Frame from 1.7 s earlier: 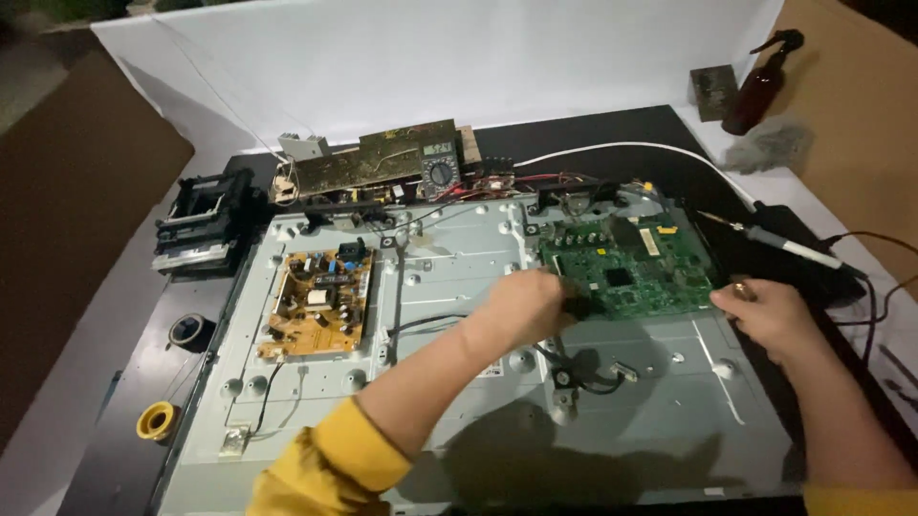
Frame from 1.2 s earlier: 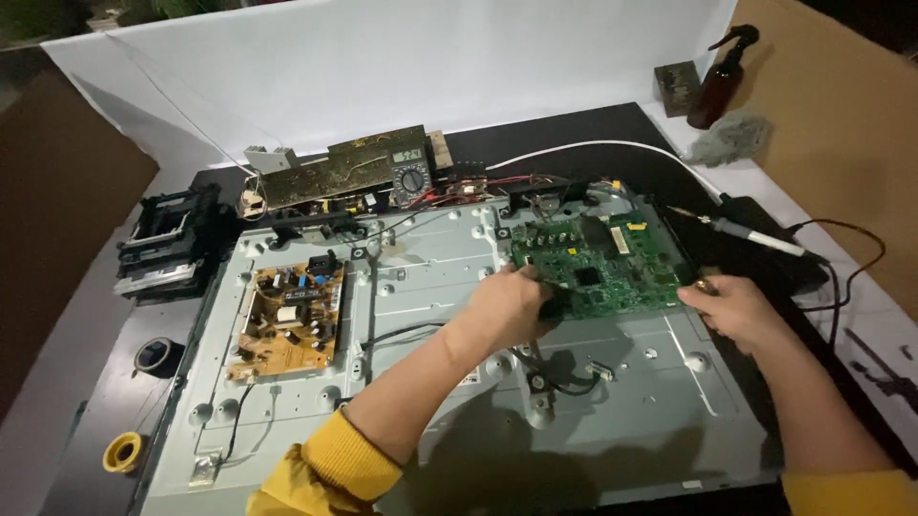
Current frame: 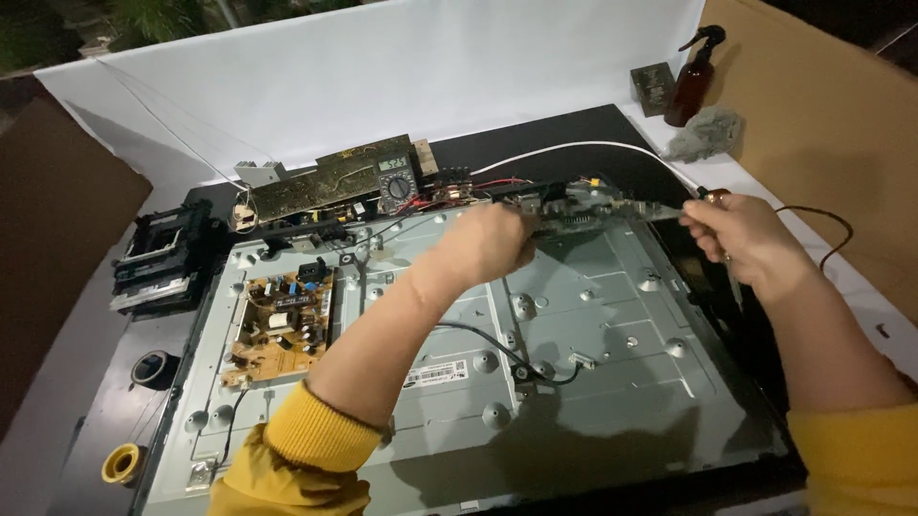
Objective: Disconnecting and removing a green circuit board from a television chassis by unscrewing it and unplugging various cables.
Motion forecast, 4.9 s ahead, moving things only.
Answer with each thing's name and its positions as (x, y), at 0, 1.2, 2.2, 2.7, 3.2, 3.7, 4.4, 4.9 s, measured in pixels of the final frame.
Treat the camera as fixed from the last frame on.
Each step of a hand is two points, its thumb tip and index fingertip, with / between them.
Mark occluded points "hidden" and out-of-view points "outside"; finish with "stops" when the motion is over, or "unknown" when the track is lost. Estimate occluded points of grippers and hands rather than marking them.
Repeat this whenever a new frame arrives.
green circuit board: (600, 215) (578, 263) (572, 259) (555, 254) (557, 256) (569, 234) (565, 234) (600, 209)
screwdriver with amber handle: (720, 244) (688, 283) (621, 178) (632, 191) (678, 271) (689, 255) (690, 265) (672, 263)
left hand: (529, 245)/(516, 244) (505, 322)/(499, 335) (507, 336)/(504, 347) (492, 325)/(477, 321) (484, 318)/(479, 312) (516, 286)/(505, 264) (513, 295)/(511, 270) (607, 198)/(585, 216)
right hand: (687, 203)/(688, 219) (661, 287)/(664, 295) (603, 183)/(626, 195) (617, 197)/(619, 204) (653, 281)/(653, 270) (661, 258)/(653, 251) (661, 276)/(650, 262) (677, 265)/(665, 267)

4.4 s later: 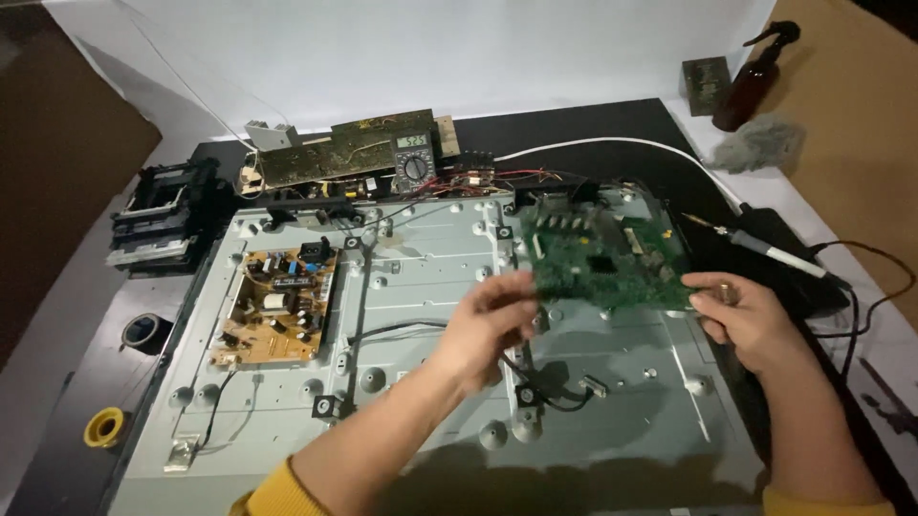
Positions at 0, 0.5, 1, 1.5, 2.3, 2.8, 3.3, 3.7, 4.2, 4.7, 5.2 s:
green circuit board: (604, 257) (652, 236) (814, 135) (767, 187) (660, 239) (650, 239) (641, 231) (611, 269) (607, 278) stops
screwdriver with amber handle: (727, 294) (705, 286) (733, 305) (767, 328) (788, 310) (787, 308) (788, 295) (737, 290) (710, 295) (708, 315) (706, 320)
left hand: (533, 309)/(532, 279) (659, 220)/(630, 239) (799, 233)/(757, 251) (657, 253)/(671, 251) (553, 282)/(518, 286) (549, 285)/(520, 283) (556, 278)/(527, 236) (543, 303)/(524, 264) (548, 310)/(534, 272) (551, 355)/(537, 297) (549, 350)/(533, 318)
right hand: (693, 301)/(682, 283) (711, 290)/(696, 289) (746, 298)/(776, 299) (789, 293)/(794, 238) (741, 308)/(755, 267) (738, 308)/(759, 266) (748, 288)/(754, 250) (706, 300)/(700, 265) (686, 304)/(678, 278) (678, 339)/(675, 285) (680, 346)/(672, 296)

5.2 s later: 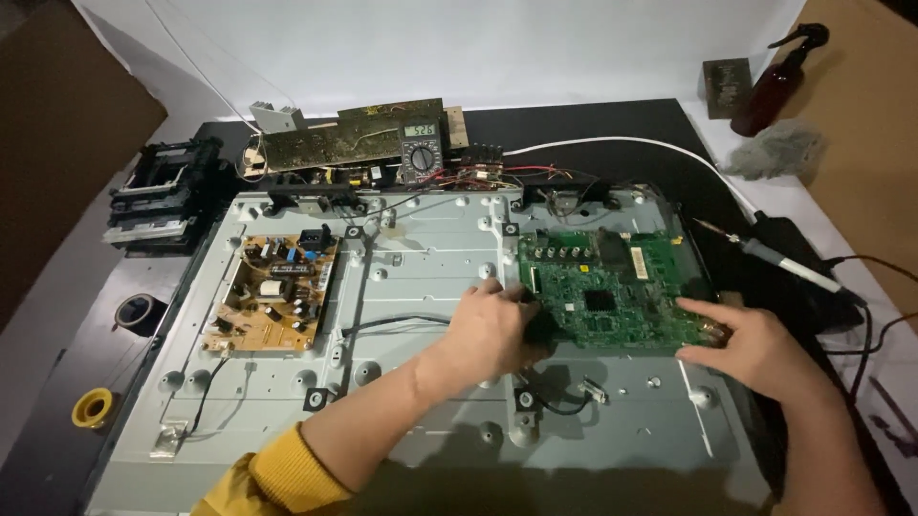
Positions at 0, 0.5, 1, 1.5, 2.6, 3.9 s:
left hand: (546, 354)/(532, 320) (544, 355)/(522, 320) (545, 351)/(528, 311) (546, 352)/(523, 320) (552, 354)/(540, 309) (183, 472)/(176, 448)
right hand: (684, 357)/(679, 304) (686, 357)/(681, 303) (685, 351)/(678, 300) (702, 348)/(701, 310) (690, 326)/(691, 291) (721, 401)/(685, 368)

